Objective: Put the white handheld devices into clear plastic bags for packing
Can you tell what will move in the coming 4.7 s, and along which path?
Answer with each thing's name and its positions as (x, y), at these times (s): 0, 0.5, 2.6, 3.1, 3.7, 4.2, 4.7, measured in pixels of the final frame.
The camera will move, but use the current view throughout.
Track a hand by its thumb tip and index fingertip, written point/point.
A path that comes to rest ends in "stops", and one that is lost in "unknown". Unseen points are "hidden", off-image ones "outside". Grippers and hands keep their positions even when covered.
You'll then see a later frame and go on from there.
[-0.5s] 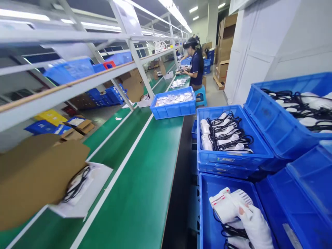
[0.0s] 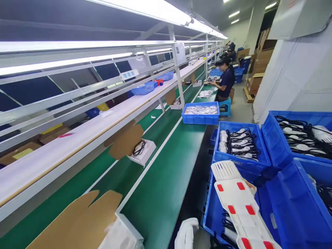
white handheld device with black cord: (240, 206) (175, 243) outside outside outside outside outside
right hand: (233, 173)/(220, 175) (169, 199)/(171, 197) outside outside outside/(102, 246) unknown

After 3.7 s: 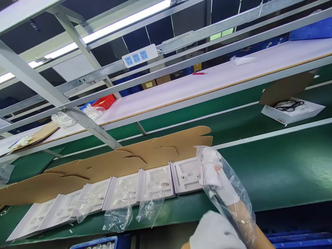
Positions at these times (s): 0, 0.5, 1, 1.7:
white handheld device with black cord: (211, 168) (192, 168) (193, 165) (190, 166)
clear plastic bag: (226, 190) (197, 196) (203, 180) (194, 171)
left hand: (236, 242)/(234, 234) (197, 182)/(204, 179) (207, 193)/(209, 193) unknown

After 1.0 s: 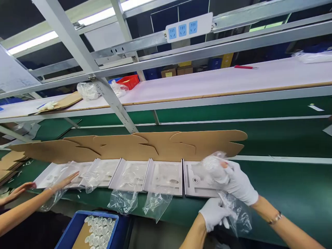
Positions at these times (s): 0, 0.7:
white handheld device with black cord: (215, 170) (203, 169)
clear plastic bag: (226, 190) (208, 175)
right hand: (214, 176)/(216, 162) (206, 175)/(200, 167)

